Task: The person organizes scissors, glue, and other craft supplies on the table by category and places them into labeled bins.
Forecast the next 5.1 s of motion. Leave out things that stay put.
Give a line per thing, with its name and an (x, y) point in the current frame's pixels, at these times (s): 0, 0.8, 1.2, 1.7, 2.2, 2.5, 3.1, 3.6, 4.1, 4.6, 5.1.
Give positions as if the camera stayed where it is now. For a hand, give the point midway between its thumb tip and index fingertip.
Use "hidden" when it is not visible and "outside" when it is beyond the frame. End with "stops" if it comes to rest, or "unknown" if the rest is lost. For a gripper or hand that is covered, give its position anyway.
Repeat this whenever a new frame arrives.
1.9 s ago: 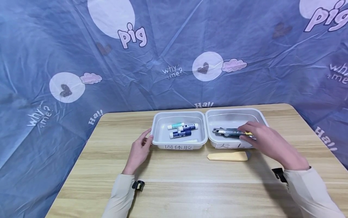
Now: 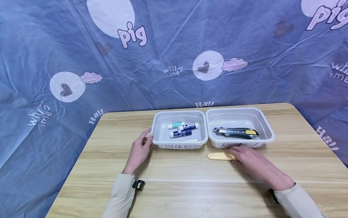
pale yellow utility knife: (228, 156) (228, 158) (227, 159) (227, 156) (228, 150) (229, 145) (232, 132) (233, 125) (233, 120) (233, 122) (234, 127)
right hand: (233, 157) (234, 161) (235, 161) (235, 158) (236, 152) (238, 147) (241, 136) (243, 128) (242, 123) (242, 125) (242, 128)

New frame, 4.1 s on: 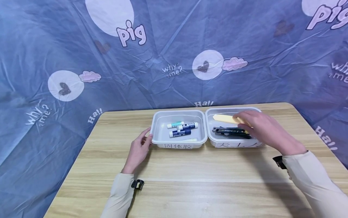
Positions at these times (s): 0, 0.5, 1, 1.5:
pale yellow utility knife: (232, 119) (232, 121) (233, 126) (234, 128)

